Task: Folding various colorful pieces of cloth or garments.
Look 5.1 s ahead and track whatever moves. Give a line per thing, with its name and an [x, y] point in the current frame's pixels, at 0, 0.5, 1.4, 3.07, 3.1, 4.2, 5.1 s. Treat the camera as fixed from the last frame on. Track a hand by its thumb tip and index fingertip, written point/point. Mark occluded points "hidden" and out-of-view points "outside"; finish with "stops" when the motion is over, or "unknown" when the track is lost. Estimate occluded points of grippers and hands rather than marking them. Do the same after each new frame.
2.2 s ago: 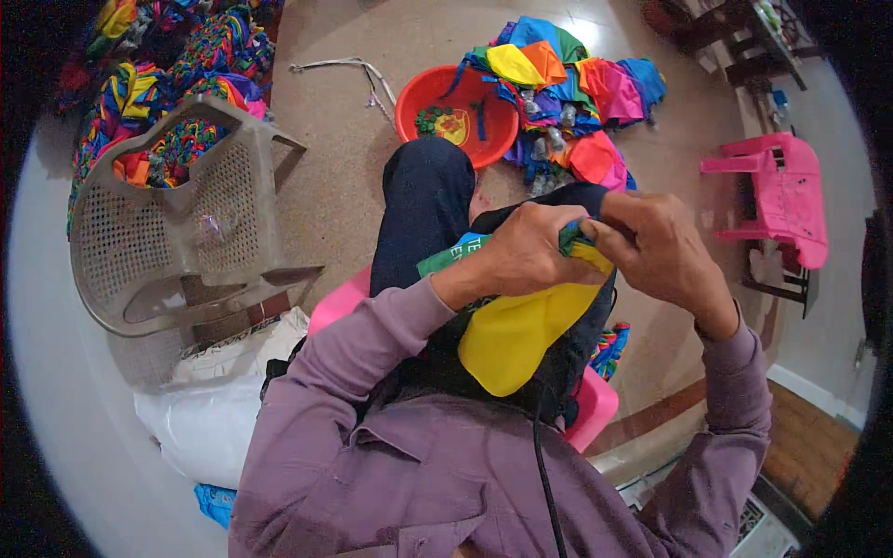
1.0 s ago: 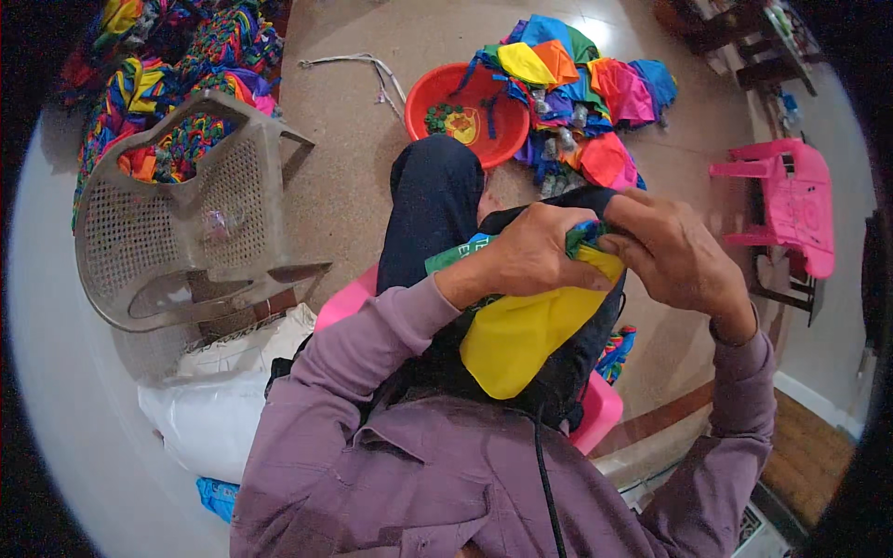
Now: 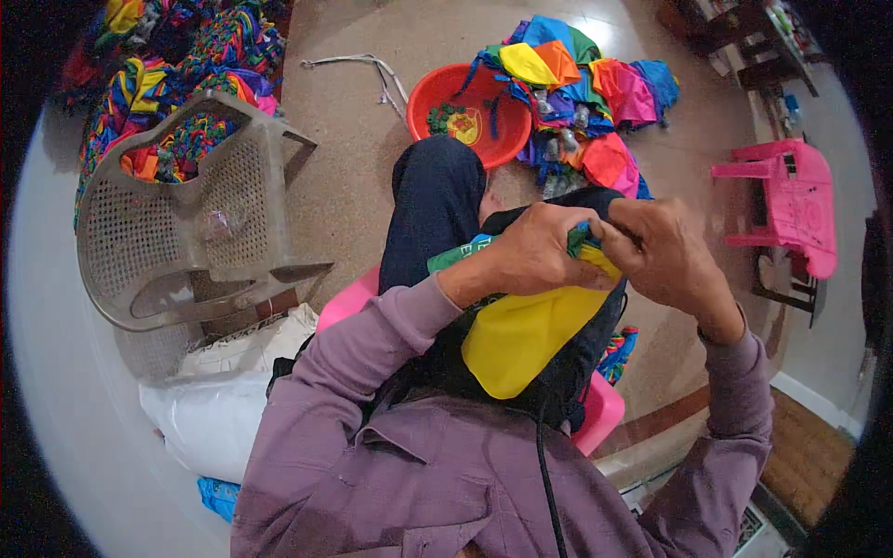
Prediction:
rainbow folding umbrella: [540, 308] [539, 308] [540, 307] [543, 289] [542, 290] [538, 300] [539, 299]
left hand: [605, 288]/[598, 249] [607, 286]/[599, 250] [604, 282]/[596, 246] [603, 257]/[603, 206] [603, 257]/[603, 206] [606, 272]/[602, 222] [606, 275]/[603, 225]
right hand: [612, 236]/[635, 235] [607, 230]/[629, 231] [603, 226]/[628, 231] [564, 286]/[553, 261] [563, 286]/[552, 262] [611, 229]/[622, 212] [606, 219]/[625, 215]

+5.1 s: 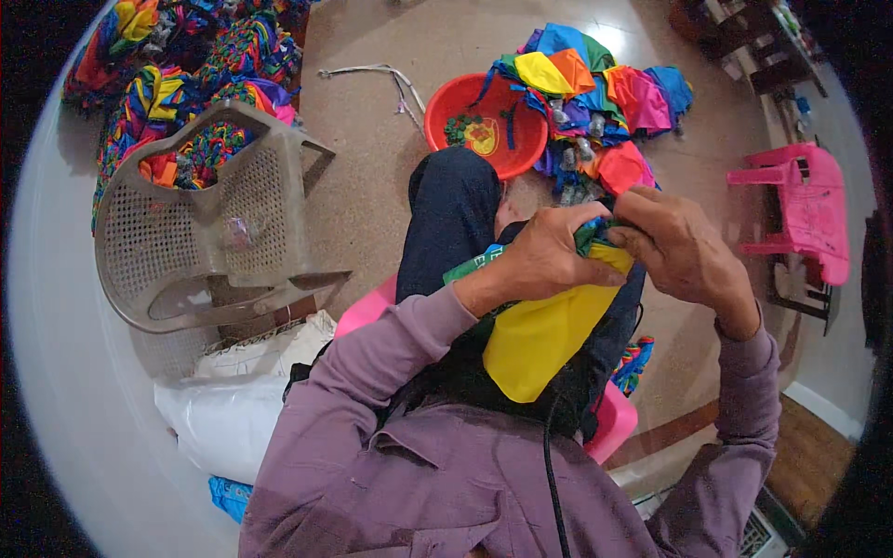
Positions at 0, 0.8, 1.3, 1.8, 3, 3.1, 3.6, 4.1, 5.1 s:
rainbow folding umbrella: [553, 310] [551, 311] [551, 313] [551, 311] [552, 301] [551, 301] [554, 291] [558, 284] [554, 316]
left hand: [619, 286]/[617, 236] [620, 287]/[619, 238] [621, 289]/[619, 241] [618, 284]/[615, 240] [612, 267]/[607, 223] [612, 267]/[609, 219] [613, 263]/[610, 216] [599, 240]/[599, 202] [605, 266]/[603, 232]
right hand: [619, 231]/[638, 226] [618, 240]/[636, 227] [612, 232]/[633, 233] [608, 223]/[633, 230] [620, 233]/[617, 213] [613, 253]/[613, 227] [550, 309]/[552, 274] [549, 296]/[548, 263] [631, 247]/[640, 229]

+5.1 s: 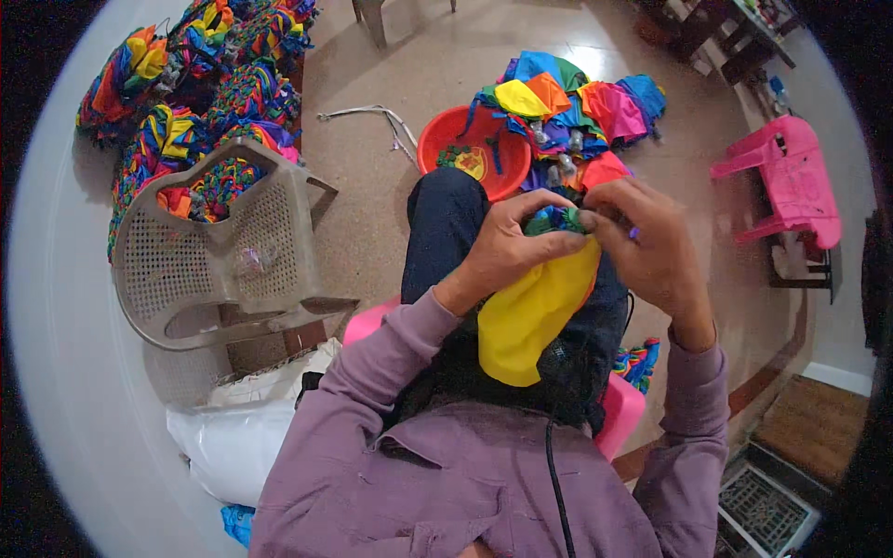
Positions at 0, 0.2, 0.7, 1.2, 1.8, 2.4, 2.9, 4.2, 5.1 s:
rainbow folding umbrella: [539, 293] [539, 299] [537, 301] [537, 304] [536, 292] [532, 275] [530, 274] [527, 289] [523, 284]
left hand: [578, 243]/[573, 215] [587, 253]/[581, 221] [590, 262]/[584, 221] [593, 269]/[594, 230] [579, 239]/[576, 205] [565, 228]/[561, 198] [563, 225]/[559, 196] [572, 238]/[569, 213] [567, 228]/[562, 209]
right hand: [595, 219]/[602, 203] [588, 228]/[604, 213] [594, 237]/[602, 221] [593, 230]/[611, 228] [582, 244]/[589, 201] [530, 301]/[527, 263] [528, 302]/[525, 265] [572, 208]/[583, 199] [569, 206]/[577, 193]

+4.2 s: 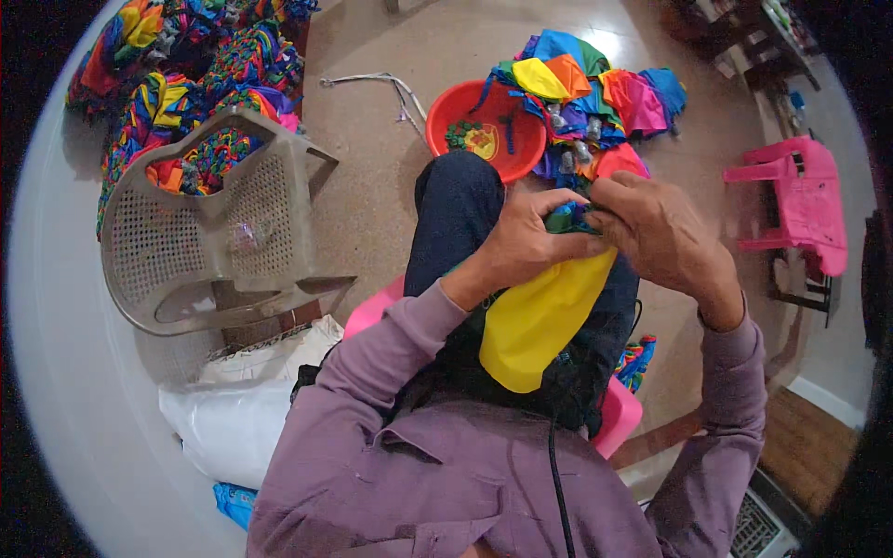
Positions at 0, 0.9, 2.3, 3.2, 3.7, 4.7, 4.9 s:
rainbow folding umbrella: [544, 299] [539, 291] [614, 185] [660, 399] [628, 408] [652, 208] [620, 208]
left hand: [597, 249]/[595, 220] [593, 238]/[588, 215] [494, 151]/[510, 139] [533, 253]/[535, 256] [529, 249]/[529, 254] [558, 248]/[562, 241] [567, 285]/[572, 262]
right hand: [602, 219]/[615, 210] [597, 214]/[605, 199] [620, 221]/[619, 190] [659, 410]/[665, 414] [632, 418]/[642, 415] [687, 253]/[683, 219] [658, 255]/[651, 222]

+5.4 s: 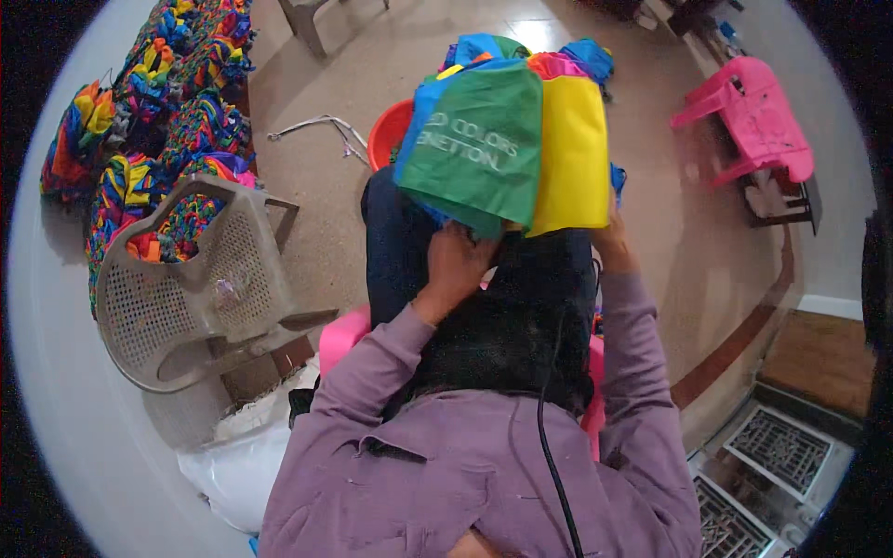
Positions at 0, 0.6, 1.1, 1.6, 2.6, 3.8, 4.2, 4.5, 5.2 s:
rainbow folding umbrella: [505, 146] [490, 138] [490, 123] [523, 138] [557, 122] [492, 122] [492, 143] [484, 126] [493, 137]
left hand: [495, 242]/[481, 222] [467, 213]/[450, 195] [468, 206]/[455, 188] [472, 208]/[462, 188] [534, 238]/[518, 210] [549, 245]/[540, 226] [535, 227]/[538, 217] [541, 227]/[541, 221] [567, 256]/[551, 228]
right hand: [603, 176]/[584, 161] [596, 183]/[592, 179] [593, 184]/[597, 160] [526, 244]/[533, 216] [562, 191]/[570, 153] [616, 198]/[617, 188] [480, 270]/[508, 217] [492, 269]/[496, 211] [559, 186]/[584, 117]

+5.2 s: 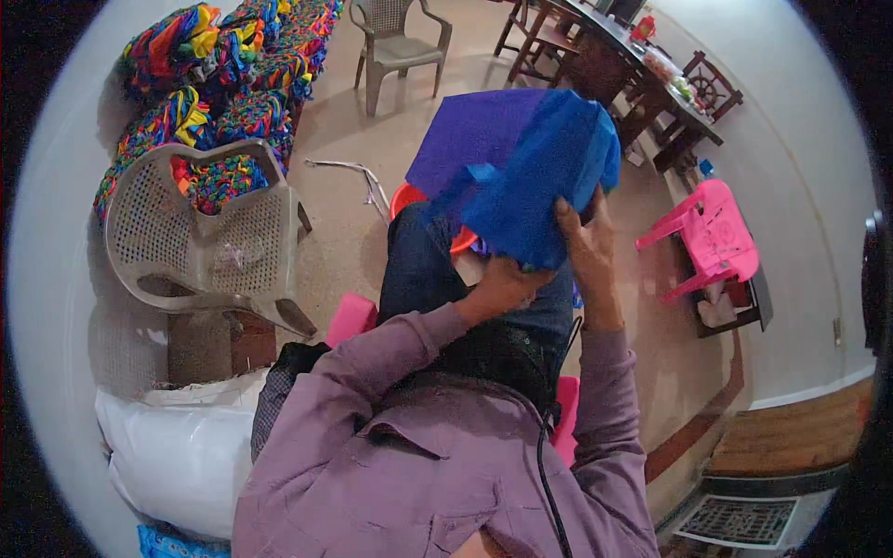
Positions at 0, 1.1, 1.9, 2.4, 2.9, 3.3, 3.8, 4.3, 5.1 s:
rainbow folding umbrella: [523, 179] [495, 195] [495, 207] [495, 224] [488, 231] [510, 193] [574, 205] [561, 231] [557, 235]
left hand: [552, 274]/[542, 257] [557, 286]/[565, 273] [553, 297]/[560, 268] [524, 294]/[534, 267] [556, 325]/[562, 299] [561, 335]/[565, 309] [548, 221]/[542, 193] [554, 216]/[543, 189] [557, 225]/[523, 176]
right hand: [563, 197]/[578, 174] [505, 196]/[579, 136] [515, 211]/[589, 155] [517, 245]/[540, 177] [499, 235]/[518, 179] [537, 194]/[567, 160] [598, 207]/[624, 171] [575, 237]/[595, 199] [558, 244]/[585, 212]

